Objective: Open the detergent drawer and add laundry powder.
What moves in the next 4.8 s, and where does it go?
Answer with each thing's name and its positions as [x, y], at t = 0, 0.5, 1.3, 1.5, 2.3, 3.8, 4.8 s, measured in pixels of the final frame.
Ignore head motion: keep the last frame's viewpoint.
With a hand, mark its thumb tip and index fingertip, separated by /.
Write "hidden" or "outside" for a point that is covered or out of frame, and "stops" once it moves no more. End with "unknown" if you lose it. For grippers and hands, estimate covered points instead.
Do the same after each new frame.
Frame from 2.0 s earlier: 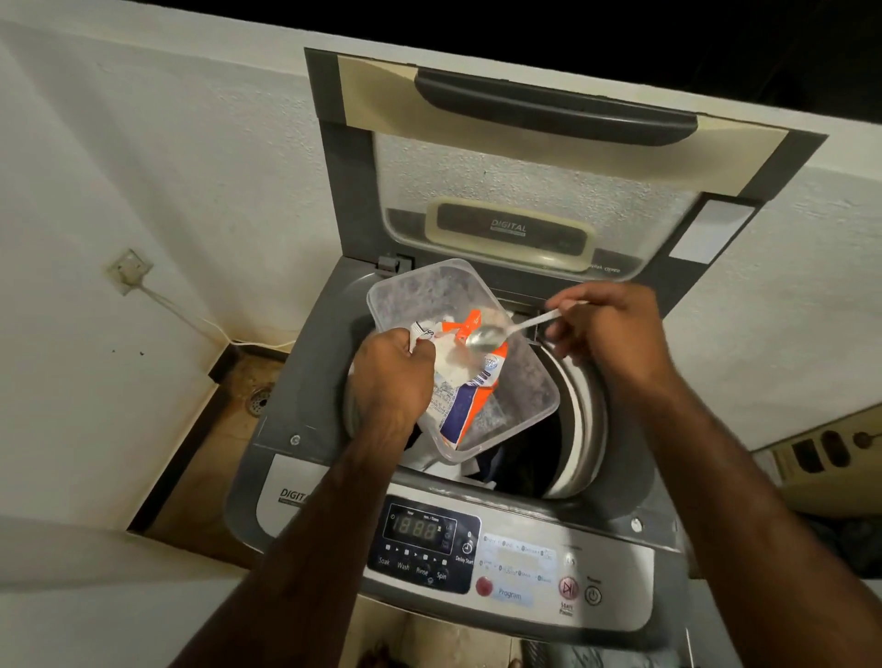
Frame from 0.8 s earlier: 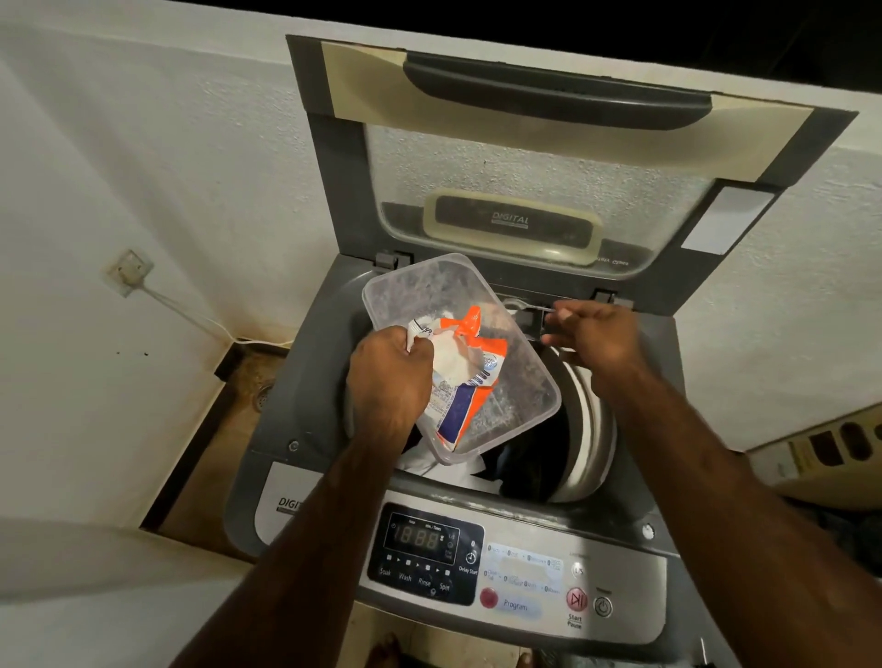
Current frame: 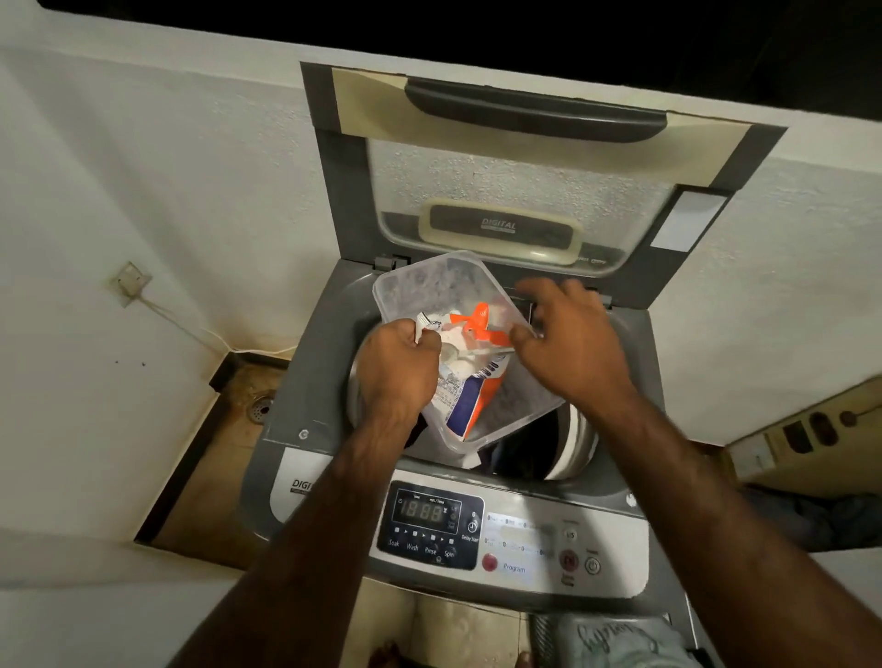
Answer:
clear plastic tub with laundry powder packet: [466, 351] [562, 381] outside outside hidden hidden hidden
grey detergent drawer: [524, 310] hidden hidden hidden hidden [482, 314] [485, 306]
left hand: [430, 328]/[425, 358] [535, 329]/[506, 350] outside outside outside [465, 327]/[460, 330] [463, 299]/[465, 303]
right hand: [512, 323]/[519, 289] [635, 354]/[621, 366] outside unknown

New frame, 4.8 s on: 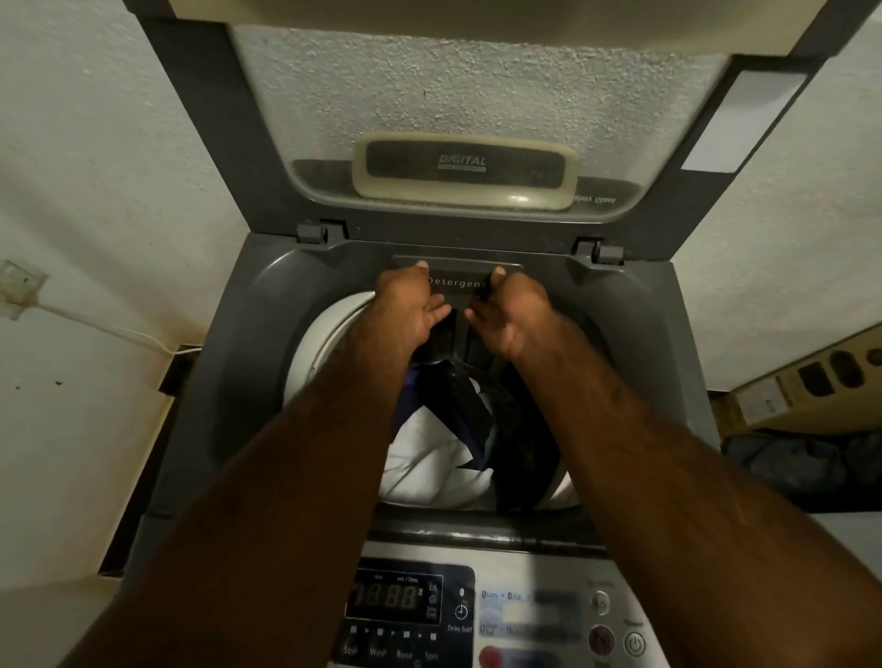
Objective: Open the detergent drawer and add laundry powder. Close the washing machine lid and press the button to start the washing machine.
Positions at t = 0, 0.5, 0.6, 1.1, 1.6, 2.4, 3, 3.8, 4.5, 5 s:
folding washing machine lid with window: [475, 110] [475, 110] [475, 110] [478, 90] [475, 104] [456, 315] [449, 367] stops
left hand: [427, 271]/[431, 276] [437, 136]/[454, 130] outside [428, 78]/outside [380, 103]/outside [377, 494]/[397, 381] [464, 547]/[413, 469] [427, 566]/[414, 449] [361, 547]/[358, 470] [356, 551]/[353, 471]
right hand: [491, 275]/[475, 271] [535, 135]/[521, 113] [565, 20]/outside [541, 63]/outside [548, 32]/outside [497, 467]/[481, 376] [476, 509]/[462, 483] [540, 576]/[556, 463] [624, 632]/[640, 499] [620, 626]/[635, 499]

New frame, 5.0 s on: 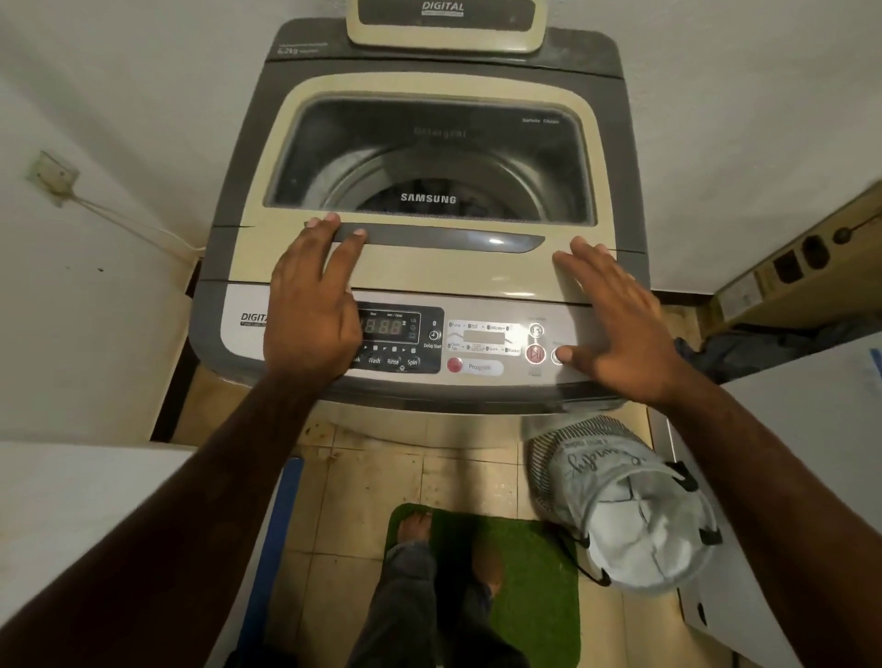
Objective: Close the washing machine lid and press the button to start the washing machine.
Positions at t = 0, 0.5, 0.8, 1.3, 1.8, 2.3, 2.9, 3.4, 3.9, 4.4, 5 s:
left hand: [355, 283]/[352, 229] [342, 295]/[344, 249] [344, 312]/[339, 263] stops
right hand: [552, 350]/[565, 250] [544, 326]/[559, 248] [549, 316]/[559, 251] [473, 359]/[555, 255] [454, 357]/[549, 256] [454, 354]/[550, 252] [454, 358]/[548, 253] [458, 363]/[551, 256] [457, 356]/[550, 252] stops

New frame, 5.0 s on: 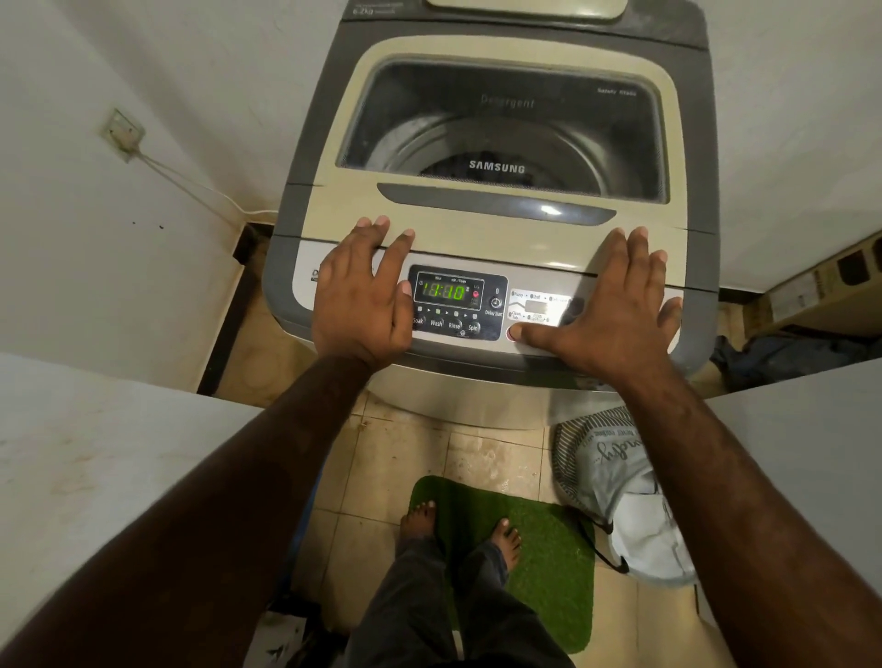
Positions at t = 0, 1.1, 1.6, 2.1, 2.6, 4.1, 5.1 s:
left hand: [410, 279]/[400, 232] [396, 225]/[448, 227] [401, 232]/[443, 234] [402, 235]/[445, 233] [433, 260]/[448, 246] [401, 249]/[385, 251] [403, 249]/[385, 253]
right hand: [515, 327]/[619, 231] [497, 247]/[461, 245] [489, 244]/[457, 240] [487, 245]/[456, 242] [450, 285]/[440, 251] [531, 356]/[527, 320] [533, 334]/[556, 266]

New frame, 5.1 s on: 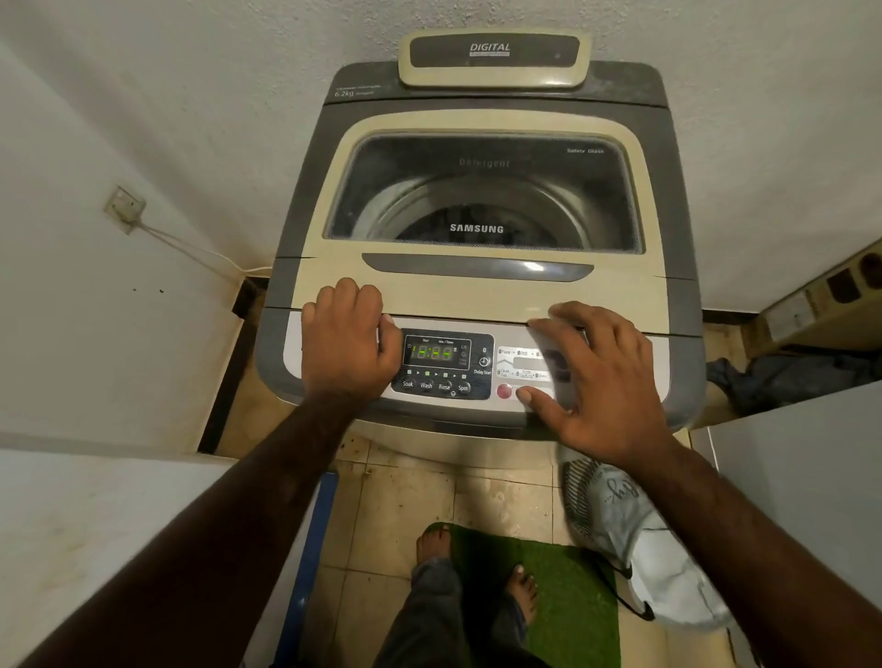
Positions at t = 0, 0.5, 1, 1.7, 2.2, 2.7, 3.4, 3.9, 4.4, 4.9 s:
right hand: [521, 391]/[539, 321] [500, 388]/[531, 325] [499, 393]/[510, 332] [505, 392]/[535, 316] [530, 391]/[568, 317] [596, 378]/[611, 321] [586, 396]/[616, 312] [580, 373]/[623, 303] [607, 323]/[620, 292] [620, 342]/[624, 311]

